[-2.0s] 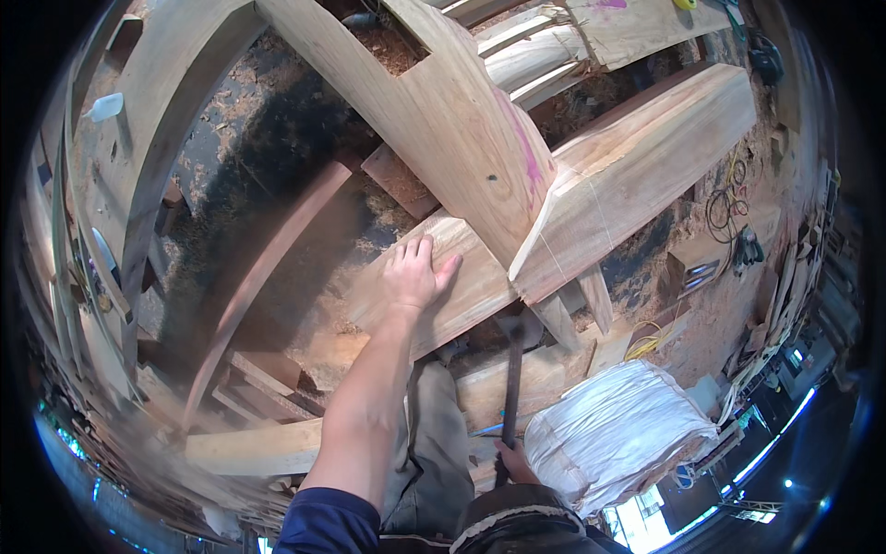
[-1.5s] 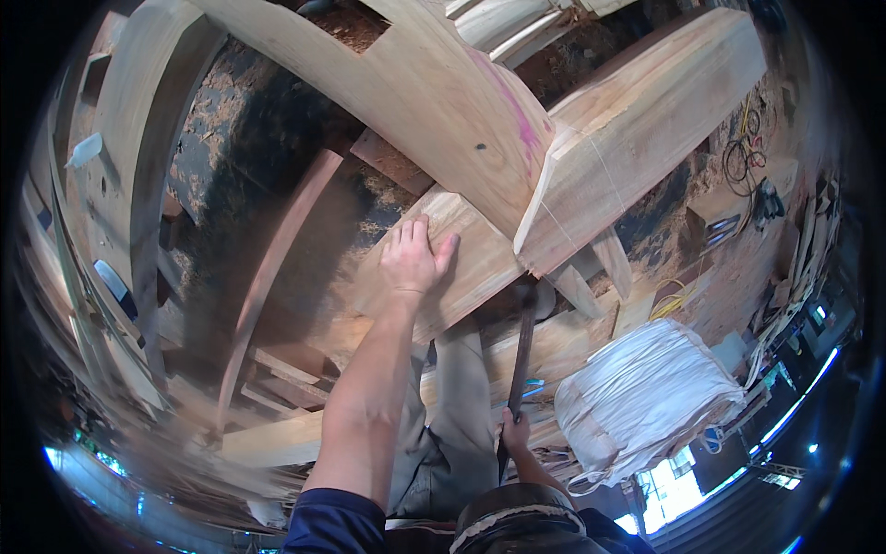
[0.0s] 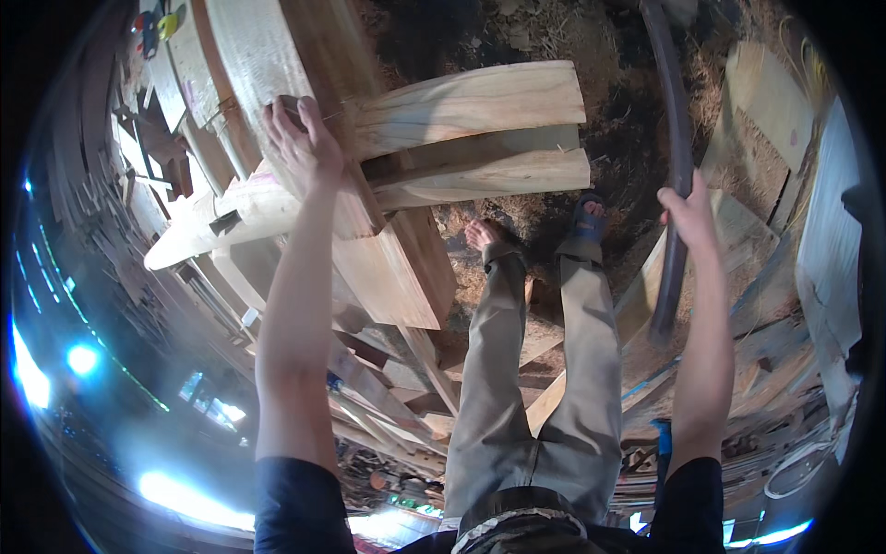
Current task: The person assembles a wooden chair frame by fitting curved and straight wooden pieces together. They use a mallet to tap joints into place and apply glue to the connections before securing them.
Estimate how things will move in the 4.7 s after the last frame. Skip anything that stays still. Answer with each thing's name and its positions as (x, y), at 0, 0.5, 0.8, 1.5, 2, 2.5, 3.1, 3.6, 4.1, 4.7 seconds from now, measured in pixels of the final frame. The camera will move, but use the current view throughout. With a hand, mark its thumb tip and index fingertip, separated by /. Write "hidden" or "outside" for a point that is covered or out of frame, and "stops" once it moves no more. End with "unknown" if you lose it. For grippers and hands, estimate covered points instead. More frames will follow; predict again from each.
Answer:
large wooden mallet: (670, 76) (666, 51) (662, 9) stops
left hand: (304, 103)/(276, 101) (319, 97)/(286, 95) (336, 87)/(296, 86) (309, 101)/(299, 85) (337, 91)/(311, 84) (251, 53)/(235, 62) (252, 6)/(241, 31) (249, 3)/(239, 30) (247, 1)/(248, 27) outside/(251, 21)
right hand: (664, 195)/(673, 183) (652, 217)/(660, 217) (620, 41)/(630, 32) (250, 40)/(245, 5) (270, 49)/(253, 11) (264, 34)/(263, 15) outside outside outside outside

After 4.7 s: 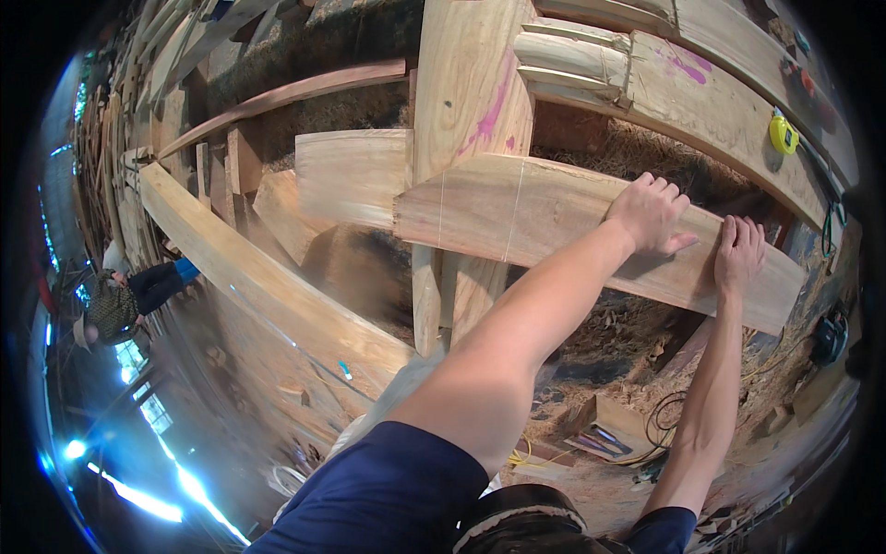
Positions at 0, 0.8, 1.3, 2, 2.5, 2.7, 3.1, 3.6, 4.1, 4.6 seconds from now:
large wooden mallet: (527, 373) (527, 373) (527, 373) (527, 373) (527, 373) (527, 373) (527, 373) (527, 373) (538, 393) (593, 431)
left hand: (690, 242)/(671, 208) (681, 231)/(666, 204) (729, 240)/(712, 212) (729, 243)/(710, 225) (720, 238)/(707, 216) (715, 228)/(702, 205) (717, 199)/(693, 165) (731, 208)/(709, 181) (720, 209)/(697, 178) (709, 232)/(701, 214)
right hand: (729, 220)/(742, 220) (719, 215)/(725, 217) (762, 229)/(762, 235) (754, 238)/(753, 242) (675, 372)/(695, 366) (580, 419)/(579, 420) (478, 392)/(475, 394) (475, 347)/(472, 345) (519, 398)/(510, 401) (572, 453)/(570, 456)

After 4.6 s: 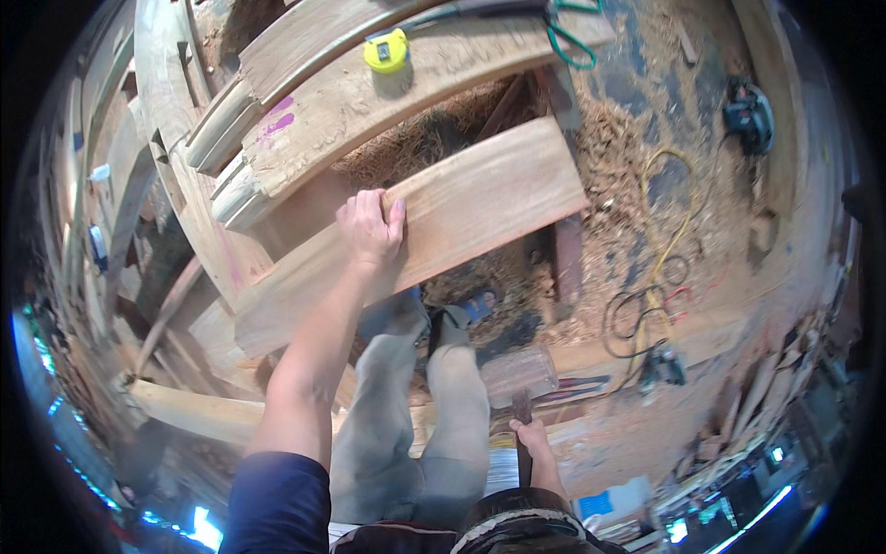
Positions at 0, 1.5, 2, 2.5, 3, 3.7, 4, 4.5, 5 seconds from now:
large wooden mallet: (521, 393) outside (594, 63) (611, 89) (616, 11) (624, 172) (621, 178) (574, 272) (456, 396)
left hand: (401, 202)/(385, 195) (420, 203)/(415, 204) (427, 196)/(423, 200) (426, 196)/(423, 198) (428, 198)/(422, 199) (431, 206)/(419, 195) (419, 229)/(400, 206) (392, 466)/(395, 461) (427, 503)/(437, 498)

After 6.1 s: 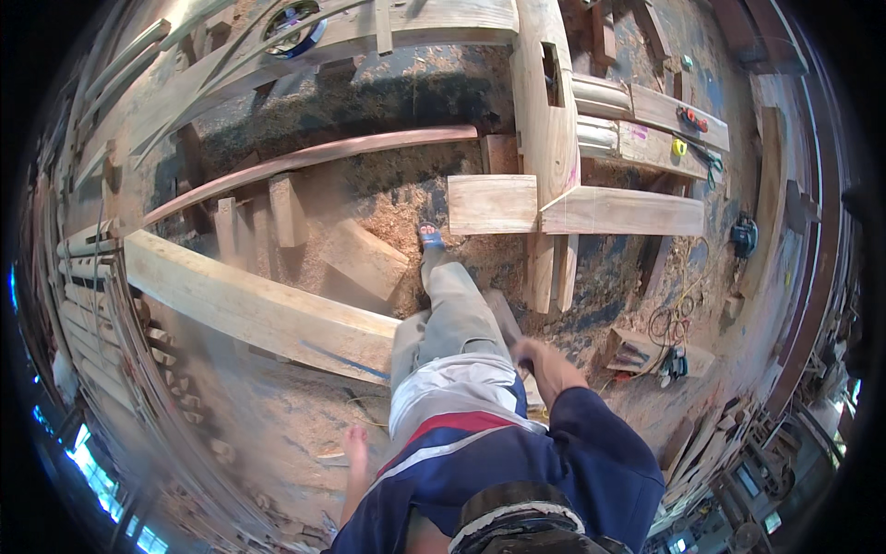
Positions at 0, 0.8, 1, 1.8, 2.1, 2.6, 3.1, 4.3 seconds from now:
large wooden mallet: (508, 332) (488, 356) (474, 278) (488, 307) (494, 322) (490, 309) (454, 294) (454, 294)
large triangular wooden square: (284, 42) (284, 42) (284, 42) (284, 42) (284, 42) (284, 42) (284, 42) outside
left hand: (357, 424)/(361, 427) (328, 415)/(332, 420) (322, 415)/(325, 418) (313, 372)/(315, 372) (334, 333)/(334, 330) (311, 246)/(314, 248) (302, 168)/(301, 172) (298, 49)/(306, 56)
right hand: (507, 359)/(511, 358) (484, 375)/(486, 378) (473, 321)/(473, 324) (484, 343)/(486, 344) (494, 351)/(496, 349) (493, 362)/(496, 357) (413, 352)/(415, 356) (382, 51)/(398, 48)

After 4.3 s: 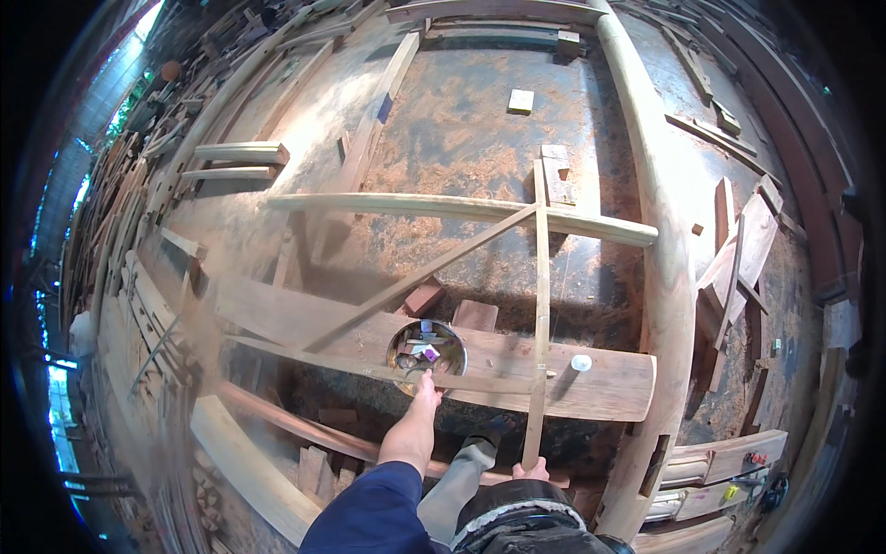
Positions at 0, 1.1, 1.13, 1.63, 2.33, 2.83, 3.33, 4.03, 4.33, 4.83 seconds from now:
large triangular wooden square: (450, 305) (686, 552) (688, 551) (689, 509) (661, 500) (664, 504) (668, 508) (666, 514) (676, 496) (682, 483)
left hand: (426, 367)/(433, 372) (602, 500)/(590, 494) (608, 503)/(595, 496) (629, 484)/(619, 482) (624, 464)/(613, 463) (639, 472)/(617, 468) (649, 475)/(631, 468) (634, 496)/(648, 490) (631, 497)/(644, 489) (629, 497)/(643, 495)
right hand: (519, 467)/(534, 465) outside outside outside (541, 541)/(532, 547) (554, 539)/(552, 548) (568, 539)/(567, 548) stops

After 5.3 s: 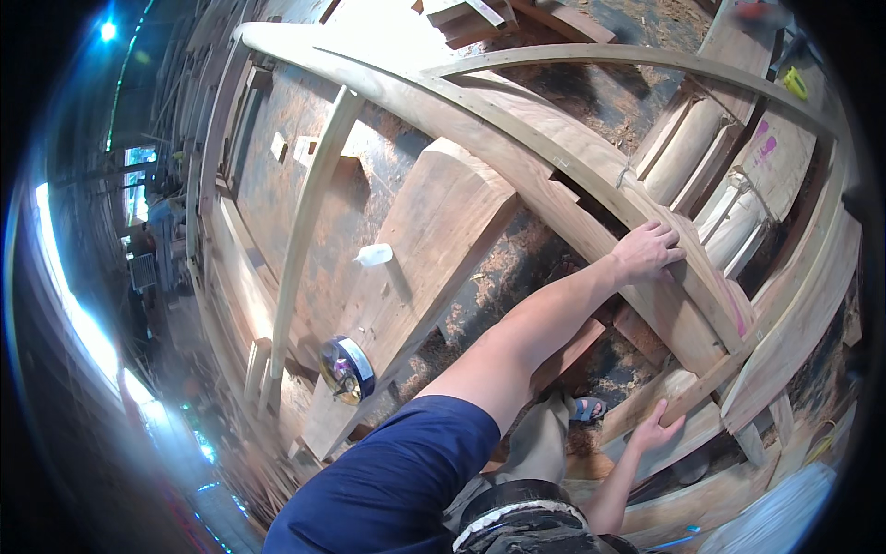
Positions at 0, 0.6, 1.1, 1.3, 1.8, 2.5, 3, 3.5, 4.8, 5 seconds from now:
large triangular wooden square: (651, 173) (650, 174) (649, 175) (649, 175) (651, 177) (656, 178) (661, 193) (693, 234) (732, 212) (733, 221)
left hand: (666, 282)/(680, 255) (669, 284)/(682, 256) (669, 284)/(681, 257) (670, 283)/(682, 256) (669, 285)/(680, 257) (668, 279)/(682, 254) (660, 285)/(680, 249) (658, 279)/(679, 241) (716, 293)/(710, 276) (716, 290)/(712, 276)
right hand: (666, 399)/(683, 408) (666, 401)/(682, 408) (666, 401)/(682, 411) (667, 402)/(683, 410) (666, 400)/(682, 409) (665, 403)/(683, 408) (664, 412)/(677, 416) (691, 430)/(699, 446) (680, 418)/(689, 439) (679, 418)/(687, 440)

